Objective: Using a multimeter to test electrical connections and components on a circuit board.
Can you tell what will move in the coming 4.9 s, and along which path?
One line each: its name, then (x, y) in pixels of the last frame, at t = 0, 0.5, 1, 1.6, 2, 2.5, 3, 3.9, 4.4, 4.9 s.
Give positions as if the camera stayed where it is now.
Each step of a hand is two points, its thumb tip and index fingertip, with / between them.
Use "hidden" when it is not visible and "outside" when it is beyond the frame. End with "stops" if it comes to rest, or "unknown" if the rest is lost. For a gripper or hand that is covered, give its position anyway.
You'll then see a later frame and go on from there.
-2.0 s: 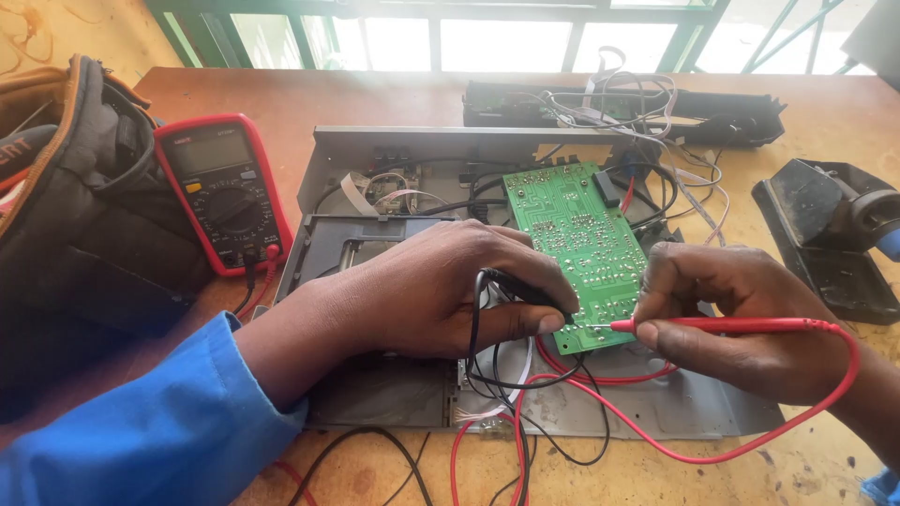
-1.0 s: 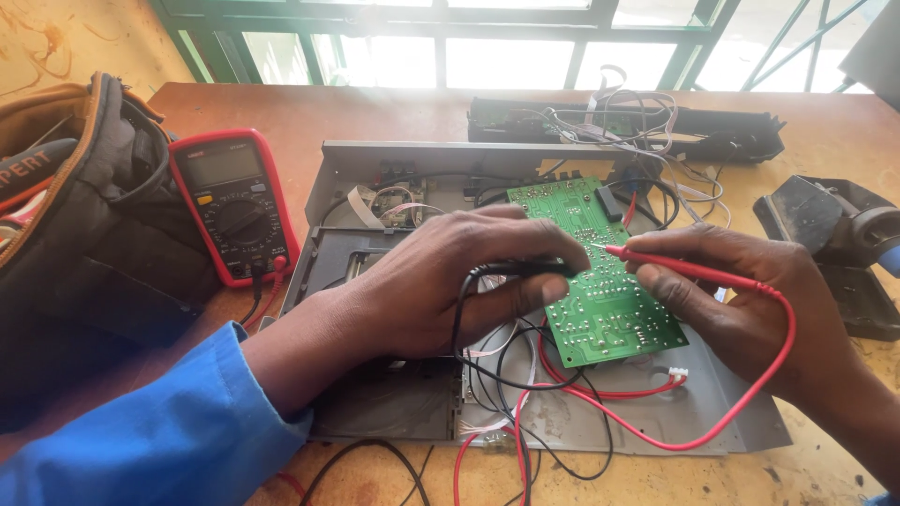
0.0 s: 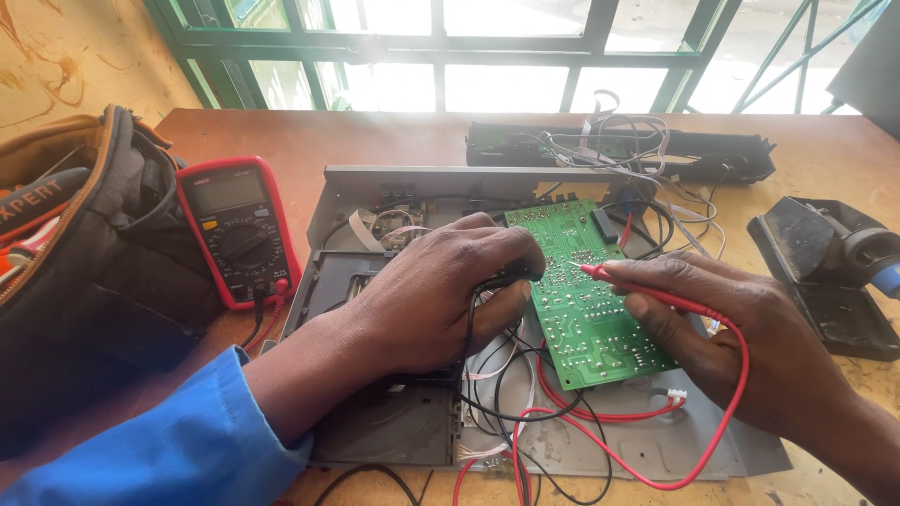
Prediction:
red multimeter probe: (650, 291) (634, 312) (633, 315) (636, 307) (637, 307) (638, 311) (638, 312) (660, 305) (655, 307) (651, 316)
right hand: (629, 311)/(600, 274) (622, 330)/(579, 292) (620, 334)/(574, 294) (624, 325)/(585, 292) (623, 326)/(585, 290) (624, 331)/(586, 296) (622, 331)/(583, 298) (626, 317)/(605, 294) (625, 321)/(604, 294) (623, 330)/(594, 298)

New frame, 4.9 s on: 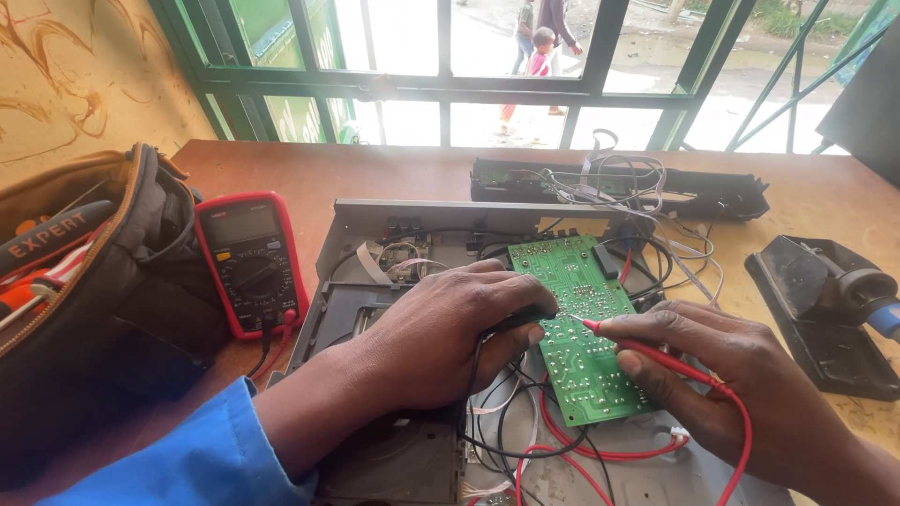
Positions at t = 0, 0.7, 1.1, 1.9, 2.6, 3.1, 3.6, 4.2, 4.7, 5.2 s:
red multimeter probe: (652, 353) (671, 340) (660, 344) (689, 332) (670, 342) (672, 348) (684, 344) stops
left hand: (541, 329)/(549, 316) (543, 335)/(557, 313) (544, 334)/(559, 315) (543, 336)/(558, 315) (545, 338)/(574, 308) stops
right hand: (625, 366)/(597, 333) (633, 344)/(615, 325) (628, 353)/(606, 330) (648, 327)/(636, 322) (634, 343)/(619, 329) (633, 350)/(619, 335) (646, 335)/(631, 330) (646, 338)/(633, 335) (643, 341)/(626, 333) (645, 340)/(626, 334)

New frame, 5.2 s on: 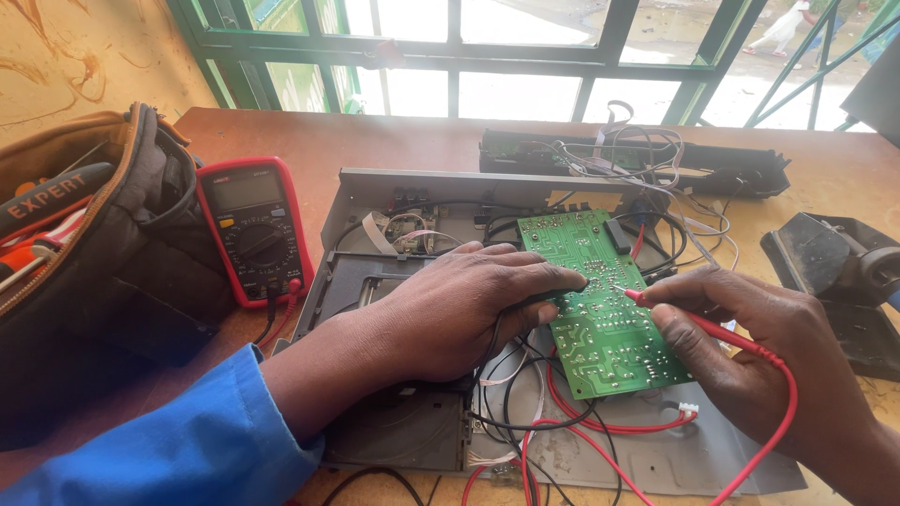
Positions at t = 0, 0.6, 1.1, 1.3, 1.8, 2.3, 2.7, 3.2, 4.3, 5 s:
red multimeter probe: (696, 323) (694, 325) (687, 323) (672, 326) (678, 324) (678, 328) (669, 325) (661, 332) stops
black multimeter probe: (541, 298) (542, 299) (533, 274) (524, 277) (529, 285) (527, 286) (519, 279) (510, 282) stops
left hand: (555, 311)/(586, 285) (559, 315)/(587, 286) (555, 283)/(565, 273) (547, 285)/(554, 285) (553, 294)/(562, 288) (553, 298)/(562, 288) (545, 290)/(553, 284) (526, 294)/(531, 293) stops
right hand: (660, 316)/(640, 310) (656, 322)/(640, 312) (649, 320)/(628, 305) (640, 335)/(615, 303) (644, 329)/(620, 302) (637, 335)/(618, 310) (639, 337)/(613, 305) (637, 342)/(601, 307) stops

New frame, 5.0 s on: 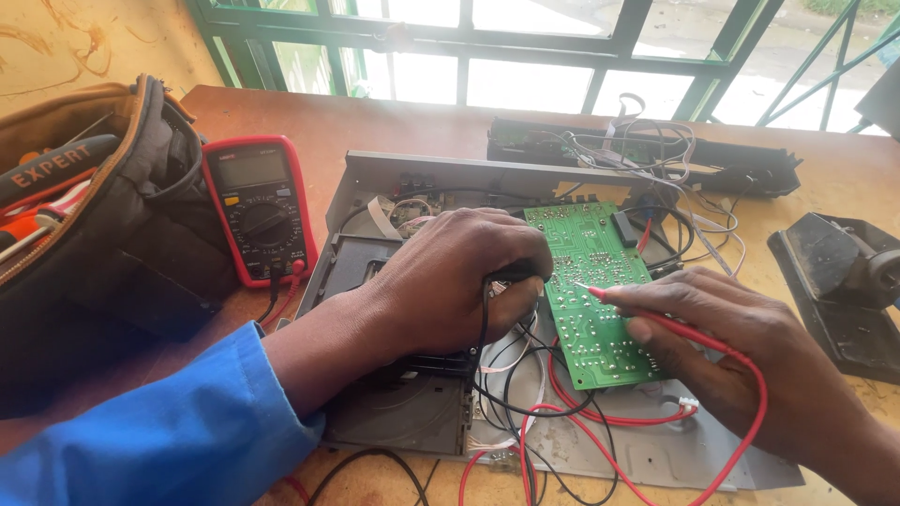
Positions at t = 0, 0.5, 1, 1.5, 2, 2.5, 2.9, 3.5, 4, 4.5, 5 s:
red multimeter probe: (664, 322) (676, 320) (681, 321) (691, 317) (683, 318) (676, 323) (695, 313) (703, 307) (713, 308) (713, 311) (708, 317)
black multimeter probe: (515, 271) (524, 273) (524, 275) (528, 275) (528, 278) (527, 278) (529, 279) (568, 265) (558, 234) (556, 249) (558, 258)
left hand: (529, 289)/(534, 287) (542, 287)/(551, 279) (543, 290)/(555, 282) (551, 289)/(563, 278) (553, 290)/(565, 280) (555, 290)/(562, 283) (556, 294)/(560, 285) (600, 280)/(607, 266) (572, 249)/(586, 260) (576, 266)/(583, 270) (583, 276)/(589, 273)
right hand: (638, 335)/(603, 297) (640, 330)/(619, 300) (638, 330)/(621, 296) (645, 320)/(631, 300) (641, 322)/(624, 298) (637, 330)/(619, 299) (650, 312)/(632, 295) (668, 295)/(656, 293) (662, 303)/(649, 290) (662, 302)/(647, 298) (654, 307)/(647, 296)

